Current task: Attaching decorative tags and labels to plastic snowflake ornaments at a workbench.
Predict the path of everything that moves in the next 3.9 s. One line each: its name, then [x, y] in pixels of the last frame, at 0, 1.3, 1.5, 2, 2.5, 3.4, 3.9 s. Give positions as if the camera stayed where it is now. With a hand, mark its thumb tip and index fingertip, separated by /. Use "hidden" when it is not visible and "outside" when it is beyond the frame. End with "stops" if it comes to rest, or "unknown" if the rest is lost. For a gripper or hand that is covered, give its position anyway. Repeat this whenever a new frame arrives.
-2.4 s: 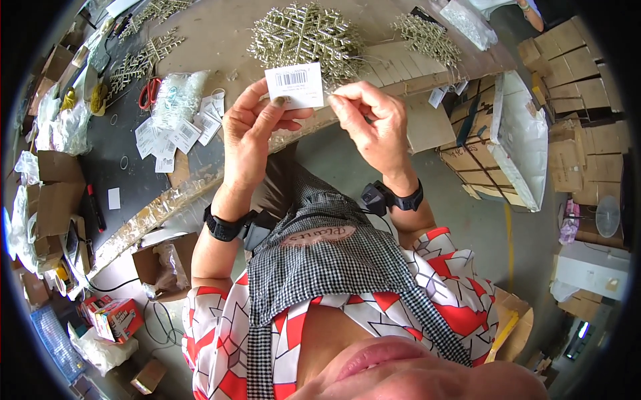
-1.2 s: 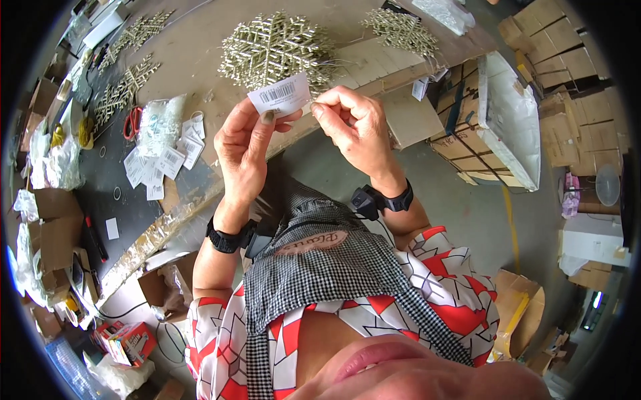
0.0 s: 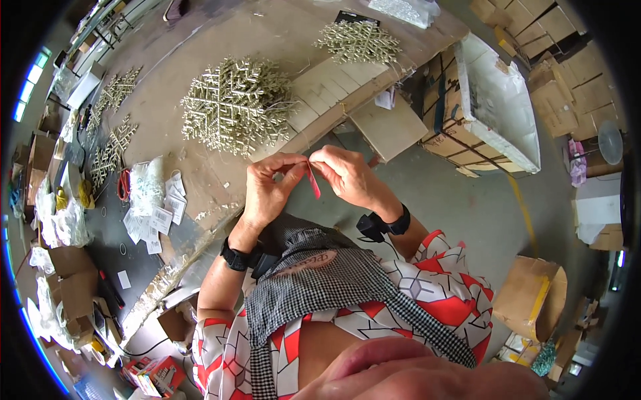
red and white barcode tag: [314, 182] [289, 78] [282, 85] [272, 98] [268, 147] [256, 148] [256, 156]
left hand: [302, 168]/[304, 162] [260, 137]/[256, 128] [264, 131]/[260, 124] [263, 126]/[262, 117] [227, 112]/[239, 107] [245, 125]/[248, 107] [251, 141]/[245, 99]
right hand: [316, 166]/[313, 161] [295, 104]/[291, 98] [288, 109]/[283, 105] [278, 123]/[270, 115] [276, 115]/[274, 115] [262, 117]/[256, 108] [265, 135]/[261, 129]

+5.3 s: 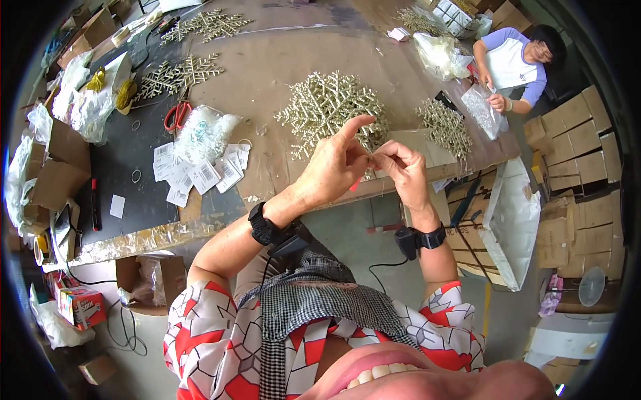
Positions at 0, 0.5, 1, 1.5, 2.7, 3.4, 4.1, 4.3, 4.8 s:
red and white barcode tag: [355, 186] [381, 166] [432, 161] [457, 159] hidden hidden hidden hidden hidden
gold snowflake ornament: [324, 110] [324, 110] [318, 117] [444, 129] stops
red and white barcode tag: hidden hidden hidden hidden [218, 170] [226, 177] [236, 184] [236, 182] [229, 172]
left hand: [361, 163]/[372, 122] [375, 157]/[386, 116] [384, 225]/[414, 222] [291, 190]/[307, 165] [222, 179]/[213, 162] [209, 169]/[208, 167] [235, 193]/[221, 169] [238, 198]/[223, 177] [225, 177]/[219, 171]
right hand: [378, 156]/[373, 157] [403, 147]/[383, 159] [378, 151]/[361, 141] [471, 151]/[467, 148] [248, 159]/[253, 152] [270, 160]/[278, 164] [285, 158]/[291, 159] [285, 161]/[293, 160] [300, 139]/[302, 138]

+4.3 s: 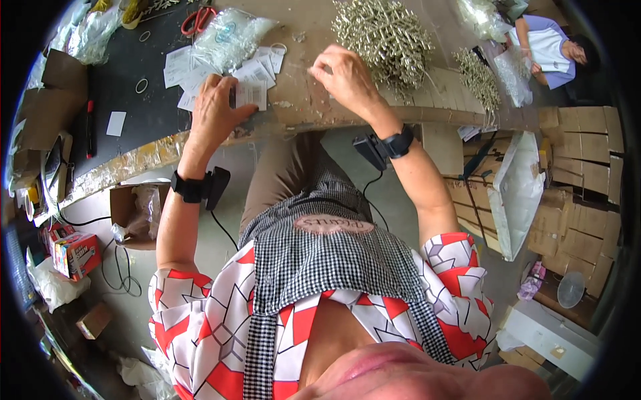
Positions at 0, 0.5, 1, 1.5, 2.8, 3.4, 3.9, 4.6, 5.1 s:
red and white barcode tag: [249, 93] [243, 83] [259, 59] [328, 71] [348, 101] [396, 143] hidden hidden hidden
left hand: [249, 111]/[234, 88] [237, 88]/[231, 81] [246, 71]/[250, 62] [312, 71]/[310, 55] [340, 90]/[334, 56] [392, 116]/[414, 94] [402, 77]/[388, 63] [369, 74]/[371, 77] [357, 79]/[364, 79]
right hand: [310, 74]/[319, 75] [331, 52]/[333, 51] [320, 68]/[323, 76] [338, 76]/[339, 69] [360, 97]/[359, 100] [409, 116]/[389, 126] [439, 114]/[441, 117] [403, 91]/[406, 94] [387, 89]/[393, 98]

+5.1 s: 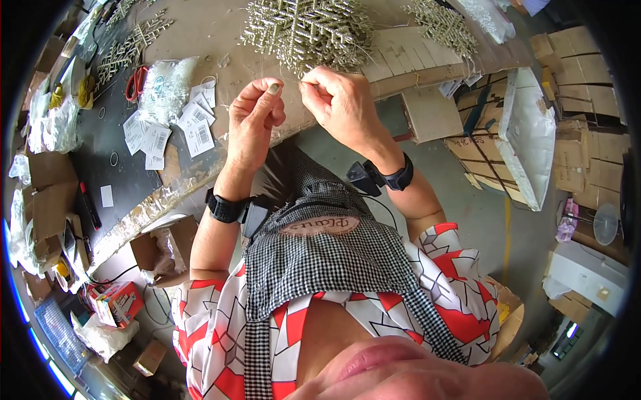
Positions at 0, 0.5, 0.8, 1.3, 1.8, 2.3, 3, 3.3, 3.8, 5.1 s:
red and white barcode tag: hidden hidden [295, 84] [291, 92] [321, 101] [320, 80] [316, 98] [315, 106] [312, 118] [318, 126]
left hand: [272, 89]/[279, 85] [279, 94]/[280, 89] [280, 99]/[288, 102] [282, 97]/[283, 89] [287, 85]/[294, 76] [300, 98]/[302, 91] [298, 102]/[301, 95] [302, 111]/[305, 103] [304, 117]/[307, 108] [312, 117]/[314, 111]
right hand: [304, 86]/[314, 92] [300, 87]/[302, 87] [293, 88]/[293, 88] [295, 94]/[291, 93] [335, 86]/[329, 84] [336, 90]/[322, 82] [317, 95]/[314, 88] [322, 104]/[320, 94] [329, 110]/[327, 98] [327, 110]/[329, 103]

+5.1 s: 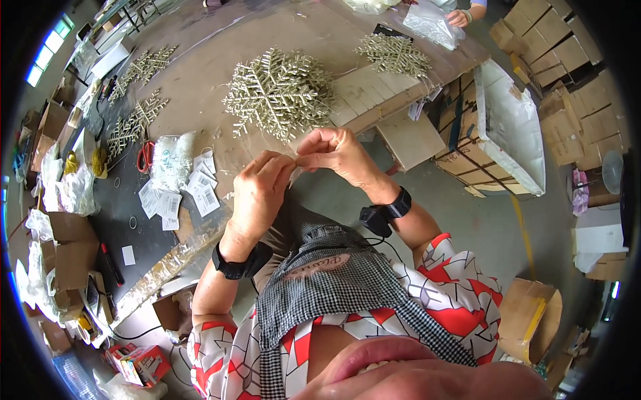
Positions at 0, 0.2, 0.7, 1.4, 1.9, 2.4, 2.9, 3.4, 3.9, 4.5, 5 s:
red and white barcode tag: [295, 175] [296, 175] [294, 171] [301, 162] [307, 169] [423, 123] hidden hidden hidden hidden hidden
gold snowflake ornament: [273, 94] [273, 94] [273, 94] [273, 94] [313, 85] [393, 55] stops
red and white barcode tag: [206, 200] [206, 200] [206, 200] [206, 200] [206, 200] [198, 202] [188, 205] [177, 194] [196, 180] [197, 178] [192, 180]
left hand: [289, 169]/[290, 163] [287, 167]/[288, 163] [286, 165]/[289, 159] [285, 170]/[286, 163] [263, 193]/[260, 178] [206, 202]/[194, 187] [188, 203]/[180, 198] [180, 196]/[186, 196] [200, 183]/[206, 180] [198, 183]/[208, 181] [192, 186]/[202, 184]
right hand: [300, 160]/[301, 154] [300, 159]/[299, 152] [299, 159]/[297, 151] [312, 132]/[301, 141] [351, 110]/[332, 109] [430, 69]/[424, 70] [357, 179]/[349, 178] [320, 205]/[320, 206] [263, 145]/[263, 140] [254, 143]/[254, 138] [261, 140]/[253, 132]

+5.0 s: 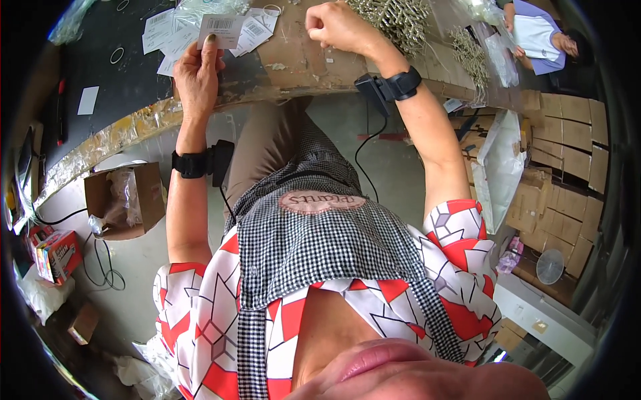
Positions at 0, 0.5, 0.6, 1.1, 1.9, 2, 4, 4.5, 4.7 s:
red and white barcode tag: [220, 31] [217, 31] [217, 32] [259, 38] [294, 36] [294, 36] [311, 44] [325, 46] [317, 47]
thin clear plastic loop fastener: hidden hidden [308, 9] [304, 16] [326, 40] [327, 39] [277, 97] hidden hidden
left hand: [211, 40]/[221, 45] [206, 41]/[213, 45] [207, 43]/[214, 48] [241, 44]/[242, 38] [265, 48]/[280, 38] [265, 47]/[280, 38] [287, 57]/[295, 55] [302, 67]/[310, 68] [294, 62]/[301, 64]
right hand: [310, 37]/[305, 26] [317, 28]/[323, 26] [323, 18]/[323, 24] [317, 21]/[313, 24] [334, 45]/[337, 43] [335, 45]/[339, 44] [336, 40]/[343, 36] [326, 42]/[331, 43] [325, 47]/[335, 46]

